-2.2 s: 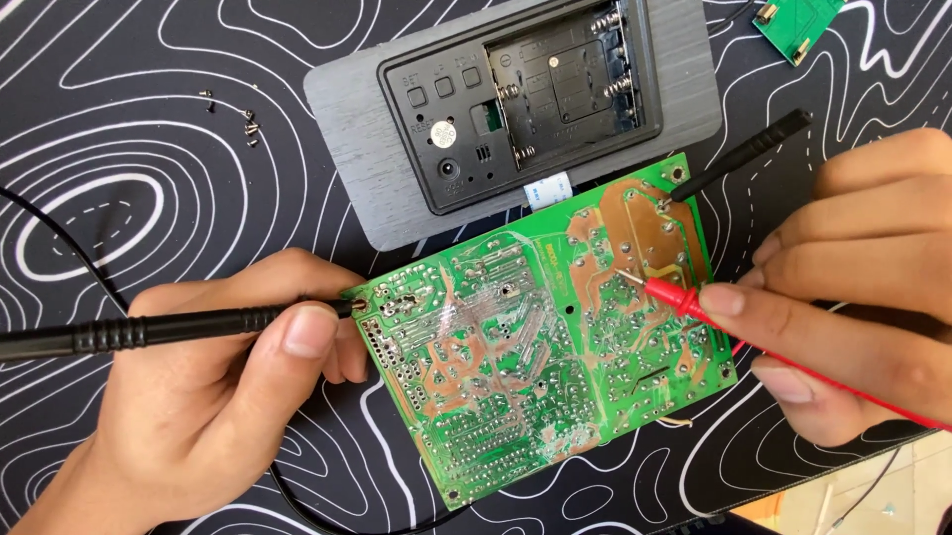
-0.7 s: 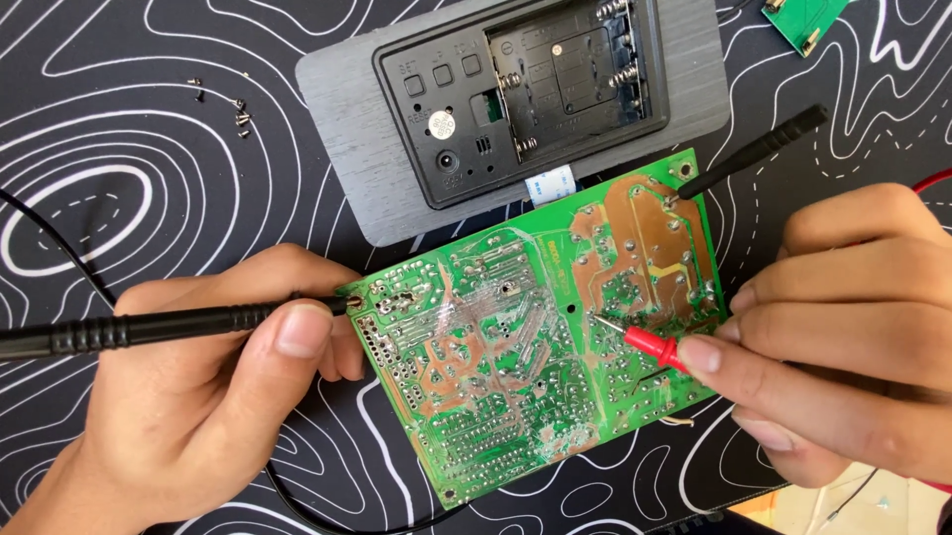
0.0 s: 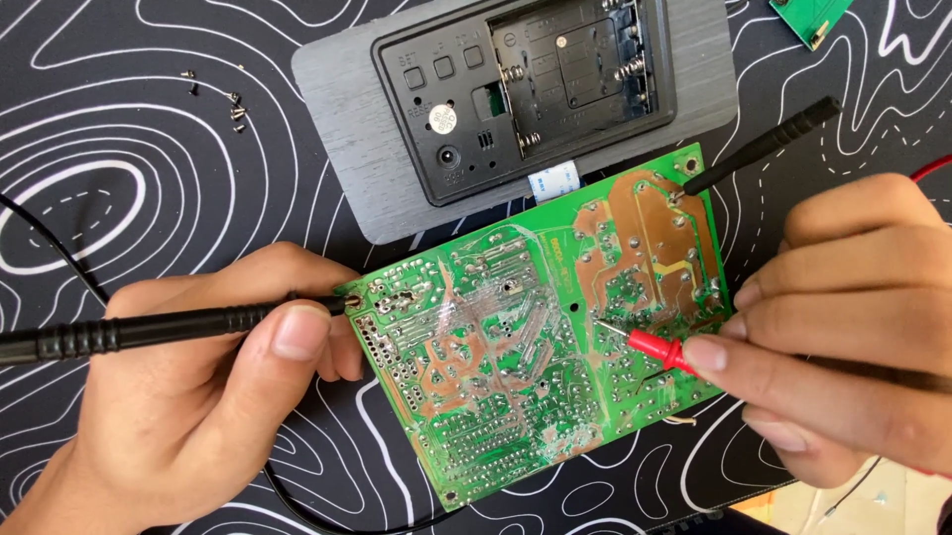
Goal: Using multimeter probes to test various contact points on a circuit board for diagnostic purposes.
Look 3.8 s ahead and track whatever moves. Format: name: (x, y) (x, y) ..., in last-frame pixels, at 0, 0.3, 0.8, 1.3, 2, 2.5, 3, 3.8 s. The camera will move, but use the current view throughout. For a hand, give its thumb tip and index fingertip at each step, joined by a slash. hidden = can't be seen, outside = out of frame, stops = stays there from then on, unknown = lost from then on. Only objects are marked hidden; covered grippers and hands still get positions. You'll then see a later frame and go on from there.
black multimeter probe: (156, 328) (157, 329) (158, 330) (165, 332) (195, 330) (206, 326) stops
red multimeter probe: (732, 380) (742, 374) (741, 370) (736, 404) (727, 419) (724, 440) (723, 428) (726, 444)
left hand: (306, 307)/(365, 334) (306, 309)/(365, 335) (311, 311)/(366, 332) (311, 313)/(369, 329) (314, 318)/(371, 316) (322, 314)/(368, 313) (318, 312)/(365, 310) (323, 319)/(369, 317)
right hand: (789, 424)/(700, 356) (791, 418)/(705, 347) (791, 414)/(709, 342) (790, 445)/(707, 375) (736, 438)/(705, 401) (710, 434)/(706, 419) stops

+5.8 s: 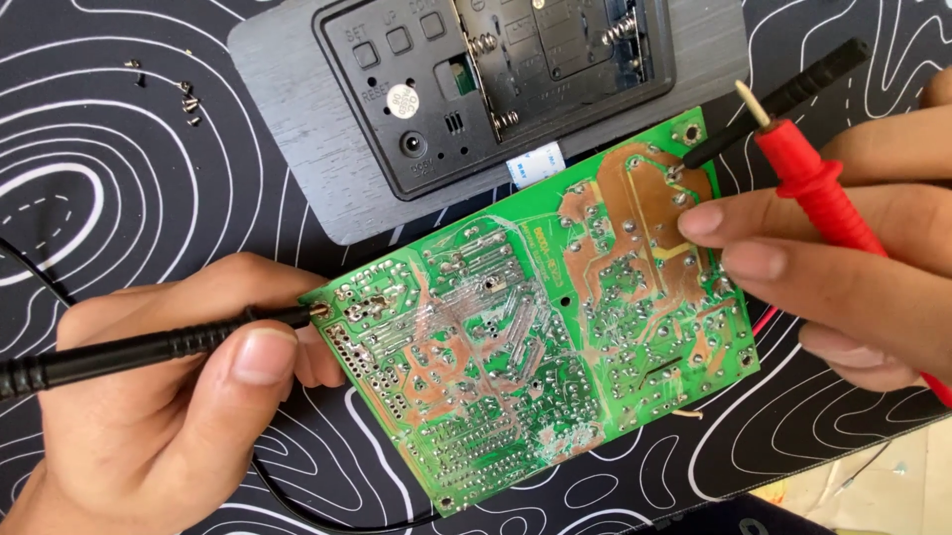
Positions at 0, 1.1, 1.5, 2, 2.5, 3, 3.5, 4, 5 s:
black multimeter probe: (126, 354) (136, 371) (136, 371) (140, 369) (79, 362) (81, 336) (67, 288) (60, 297) (57, 359)
red multimeter probe: (836, 215) (828, 304) (846, 298) (802, 340) (685, 411) (752, 417) (743, 475) (730, 455) (741, 412)
left hand: (269, 337)/(339, 332) (271, 353)/(329, 331) (273, 353)/(331, 327) (271, 355)/(340, 344) (265, 337)/(320, 382) (261, 332)/(315, 383) (254, 313)/(298, 419) (253, 319)/(302, 414) (254, 339)/(305, 399)
right hand: (765, 323)/(718, 299) (935, 458)/(749, 284) (935, 453)/(756, 309) (860, 380)/(816, 323) (711, 449)/(691, 441) outside/(760, 411) outside/(714, 460) outside/(700, 432) (904, 512)/(758, 368)

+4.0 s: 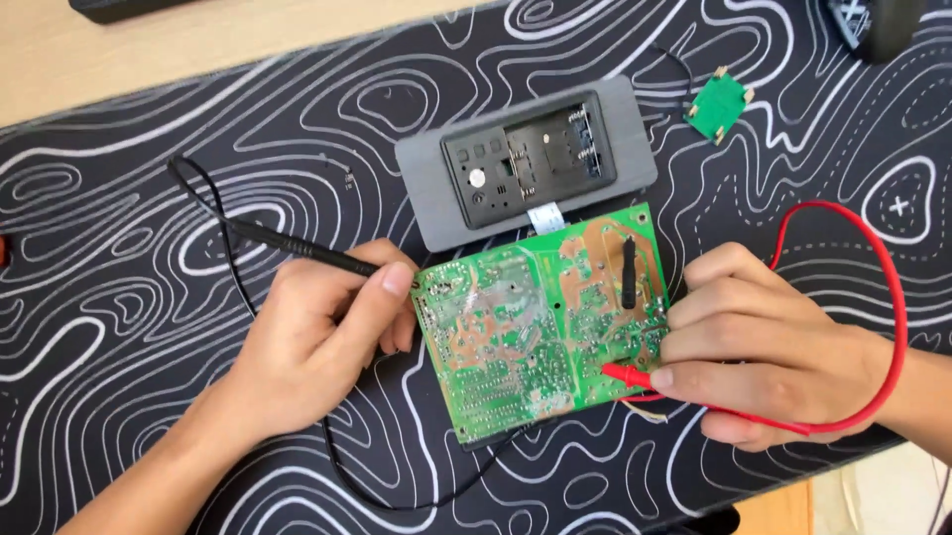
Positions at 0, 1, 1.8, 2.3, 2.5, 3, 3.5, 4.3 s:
black multimeter probe: (312, 251) (293, 288) (285, 287) (286, 281) (291, 286) (311, 311) (309, 319) (320, 317)
red multimeter probe: (669, 386) (680, 372) (795, 204) (735, 147) (759, 158) (733, 176) (708, 192) (692, 203)
small black screwdriver: (629, 272) (629, 272) (629, 272) (629, 272) (675, 237) (732, 246) (695, 274) (701, 265)
left hand: (405, 270)/(400, 354) (397, 287)/(403, 344) (395, 292)/(402, 346) (396, 286)/(402, 344) (401, 288)/(404, 342) (398, 301)/(411, 346) (393, 304)/(404, 341) (390, 303)/(399, 316)
right hand: (720, 436)/(653, 380) (761, 401)/(692, 351) (801, 280)/(745, 300) (658, 252)/(659, 211) (680, 255)/(683, 242) (754, 274)/(777, 267) (675, 301)/(655, 281) (677, 288)/(649, 268)

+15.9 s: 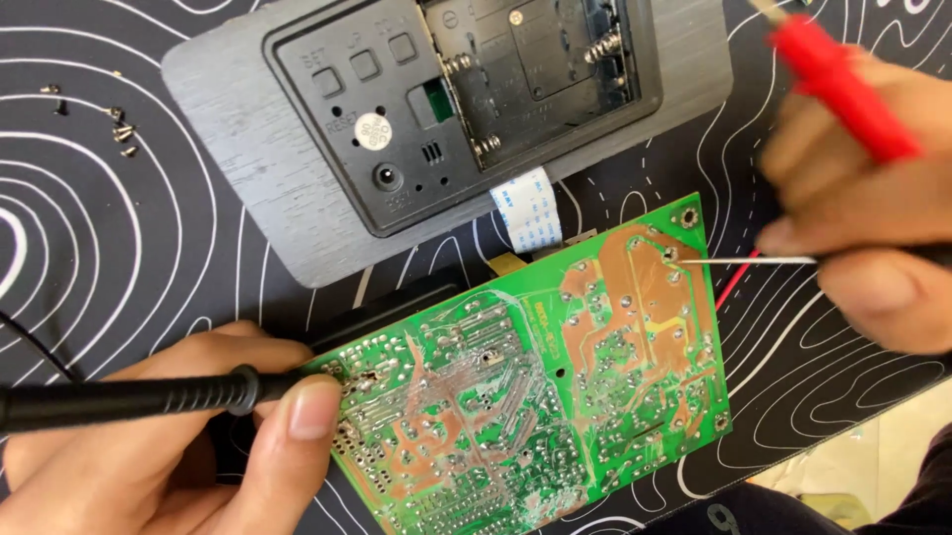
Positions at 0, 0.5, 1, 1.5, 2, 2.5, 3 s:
black multimeter probe: hidden hidden (134, 324) (135, 341) (141, 367) (141, 367) (129, 347)
red multimeter probe: (855, 104) (803, 52) (857, 86) outside (818, 252) (699, 413) (685, 430)
small black screwdriver: (840, 259) (870, 185) (875, 133) (851, 167) stops
green circuit board: hidden hidden (526, 374) (533, 378) (540, 385) (535, 385) (533, 392)
right hand: (857, 269)/(767, 236) (790, 187)/(778, 211) (689, 199)/(753, 48) (893, 150)/(815, 91) (770, 366)/(897, 342) (691, 442)/(679, 423) (722, 500)/(661, 444)

